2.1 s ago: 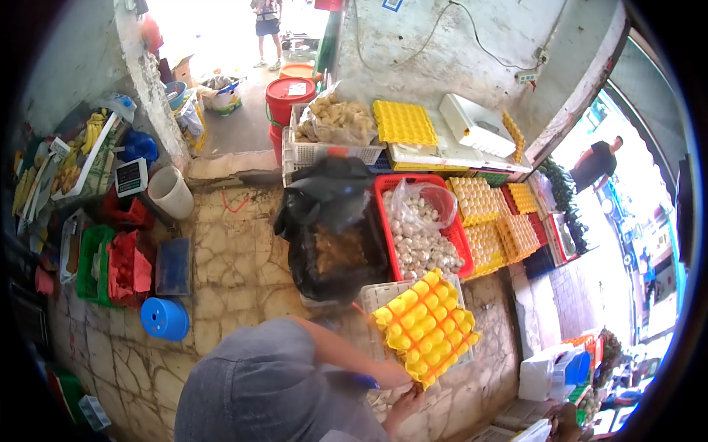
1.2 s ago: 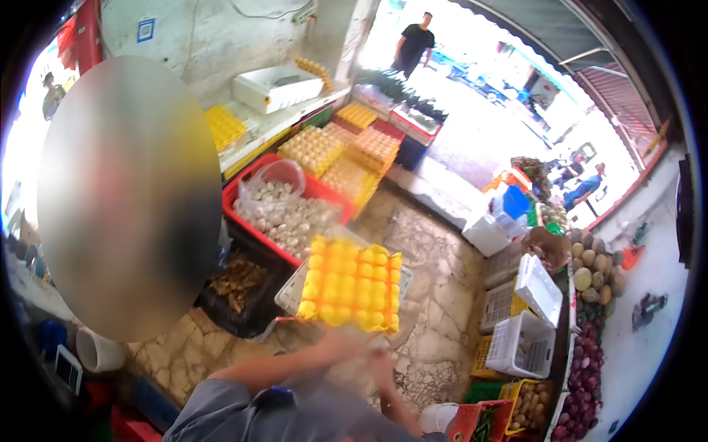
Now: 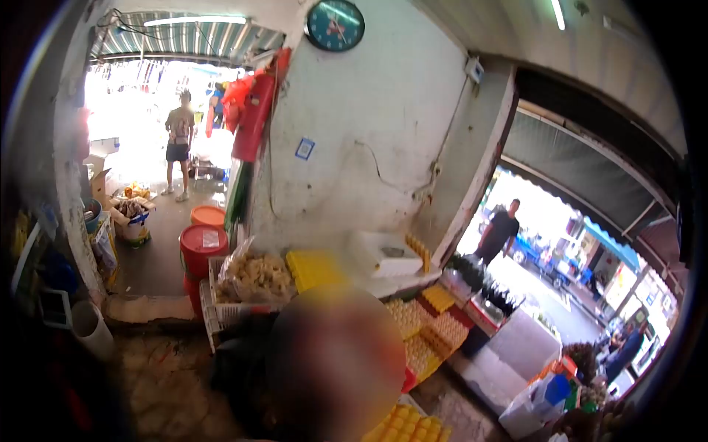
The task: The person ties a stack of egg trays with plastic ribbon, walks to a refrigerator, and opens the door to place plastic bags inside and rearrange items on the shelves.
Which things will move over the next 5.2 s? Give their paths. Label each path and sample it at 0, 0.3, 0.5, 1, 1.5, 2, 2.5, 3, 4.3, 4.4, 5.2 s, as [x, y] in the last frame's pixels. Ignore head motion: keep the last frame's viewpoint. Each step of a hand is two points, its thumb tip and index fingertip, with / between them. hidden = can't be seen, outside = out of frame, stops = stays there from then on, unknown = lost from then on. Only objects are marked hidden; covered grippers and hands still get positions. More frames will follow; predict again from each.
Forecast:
left hand: [358, 410]/[359, 410] outside outside outside outside outside outside outside outside outside outside
right hand: [349, 399]/[343, 394] [346, 433]/[336, 427] outside outside outside outside outside outside outside outside outside

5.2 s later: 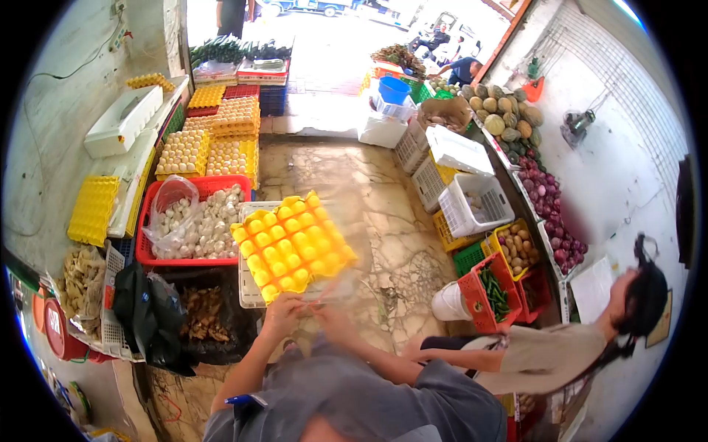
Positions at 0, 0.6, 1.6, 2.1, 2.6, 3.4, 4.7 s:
left hand: [301, 307]/[303, 303] [309, 308]/[311, 301] [302, 303]/[301, 306] [303, 305]/[302, 301] [299, 303]/[300, 298] [299, 299]/[297, 297] [294, 314]/[292, 315]
right hand: [317, 315]/[316, 312] [316, 311]/[315, 306] [311, 307]/[309, 303] [316, 306]/[308, 298] [310, 303]/[309, 299] [311, 297]/[307, 293] [327, 293]/[329, 292]

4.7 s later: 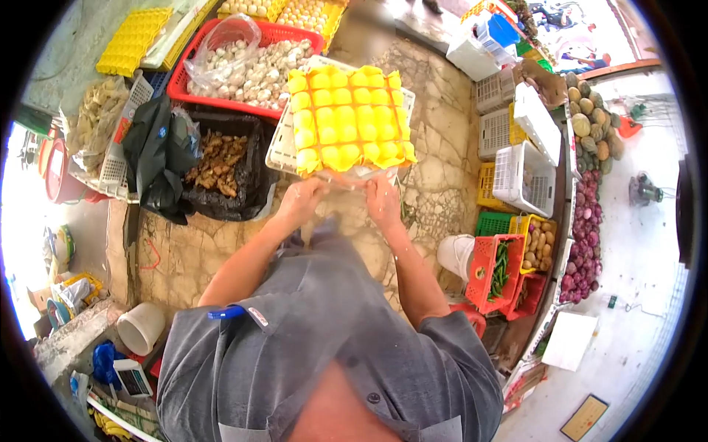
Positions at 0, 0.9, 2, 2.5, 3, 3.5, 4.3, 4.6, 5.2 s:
stack of yellow egg trays: [351, 119] [351, 119] [380, 114] [402, 116] [327, 16] stops
red plastic ribbon: [347, 181] [360, 187] [438, 69] [525, 126] hidden hidden hidden hidden hidden
stool with white plastic crate top: [287, 135] [287, 135] [287, 135] [287, 135] [287, 135] [335, 131] [332, 151] [327, 162] [323, 151]
left hand: [325, 192]/[321, 192] [349, 195]/[347, 189] [236, 207]/[231, 201] [237, 252]/[242, 256] [248, 197]/[250, 197] [272, 154]/[289, 151] [280, 189]/[298, 177] [278, 206]/[296, 198] [155, 158]/[132, 157]
right hand: [370, 184]/[371, 183] [358, 209]/[365, 205] [473, 66]/[474, 72] [538, 93]/[534, 95] [459, 129]/[462, 126] [404, 159]/[385, 159] [388, 161]/[370, 157] [391, 174]/[373, 171] [352, 248]/[359, 254]

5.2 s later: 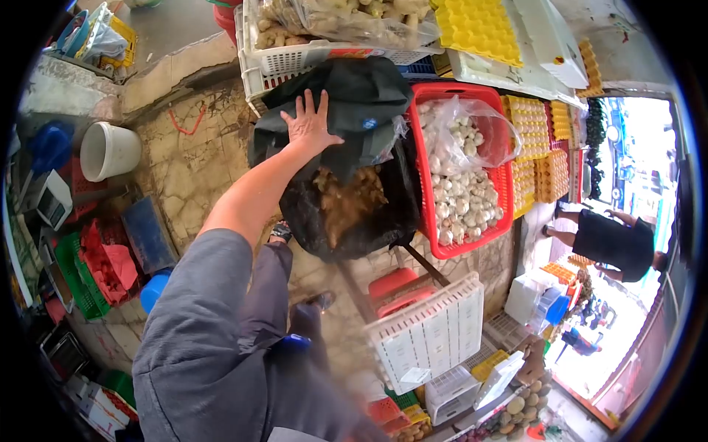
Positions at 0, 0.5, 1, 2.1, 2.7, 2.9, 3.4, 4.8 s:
dark green apron: [335, 116] [314, 133] [160, 301] [214, 362] [163, 390] [145, 393] [106, 389] hidden
left hand: [337, 137]/[322, 93] [246, 176]/[239, 157] [133, 392]/[118, 380] [201, 408]/[199, 403] [165, 433]/[163, 428] [149, 433]/[146, 428] [111, 428]/[108, 417] unknown
right hand: [359, 386]/[354, 385] [343, 371]/[345, 366] [307, 350]/[312, 329] [198, 420]/[198, 411] [157, 424]/[158, 418] [136, 423]/[138, 418] [100, 413]/[99, 407] [75, 342]/[76, 341]

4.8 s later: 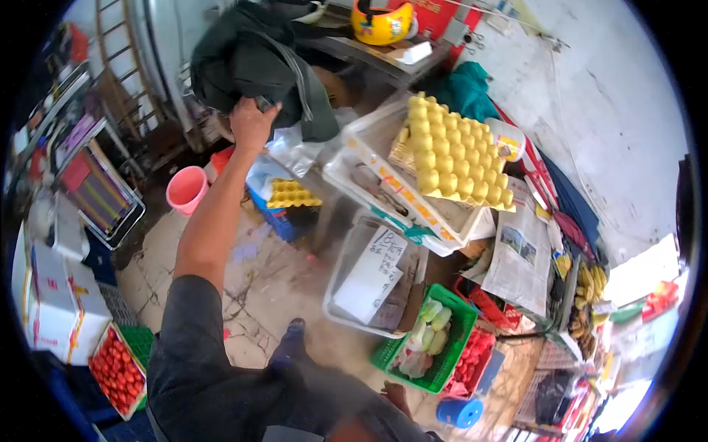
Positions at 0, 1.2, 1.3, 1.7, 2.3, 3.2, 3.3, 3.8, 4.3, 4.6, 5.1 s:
clear plastic bags with blue contents: [570, 387] [570, 387] [570, 387] [570, 387] [570, 387] [570, 387] [570, 387] [566, 388] [579, 387] [588, 385] [598, 351]
left hand: [277, 109]/[257, 102] [440, 387]/[437, 386] [448, 397]/[445, 396] [493, 426]/[490, 427] [515, 434]/[510, 433] [549, 399]/[546, 399] [545, 401]/[541, 402] [576, 382]/[572, 382] [571, 383]/[568, 383] [584, 381]/[581, 377] [602, 353]/[603, 352]
right hand: [385, 388]/[385, 388] outside outside outside outside [565, 404]/[564, 403] [568, 395]/[568, 393] [570, 395]/[571, 394] [583, 391]/[582, 391] [593, 388]/[591, 387] [604, 357]/[602, 355]

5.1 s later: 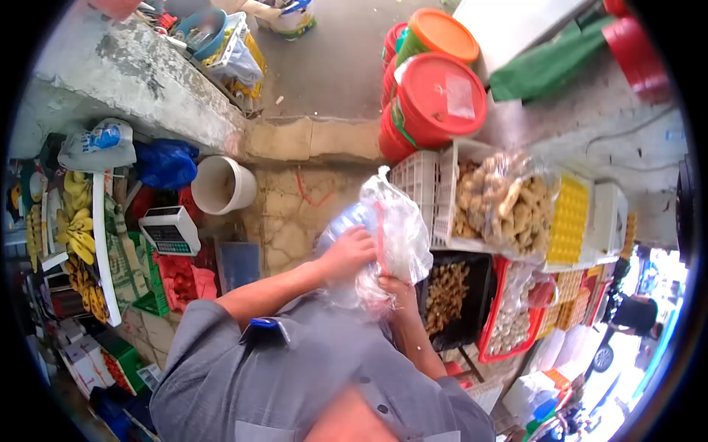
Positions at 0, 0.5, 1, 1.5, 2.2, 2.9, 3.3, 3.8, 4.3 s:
clear plastic bags with blue contents: [376, 243] [326, 101] [313, 29] outside outside outside outside outside outside
left hand: [369, 263]/[381, 253] [312, 94]/[311, 91] [313, 15]/[309, 16] outside outside outside outside outside outside
right hand: [383, 283]/[381, 268] [361, 95]/[370, 88] [324, 18]/[326, 1] outside outside outside outside/[534, 1] outside [559, 4]/[561, 6]

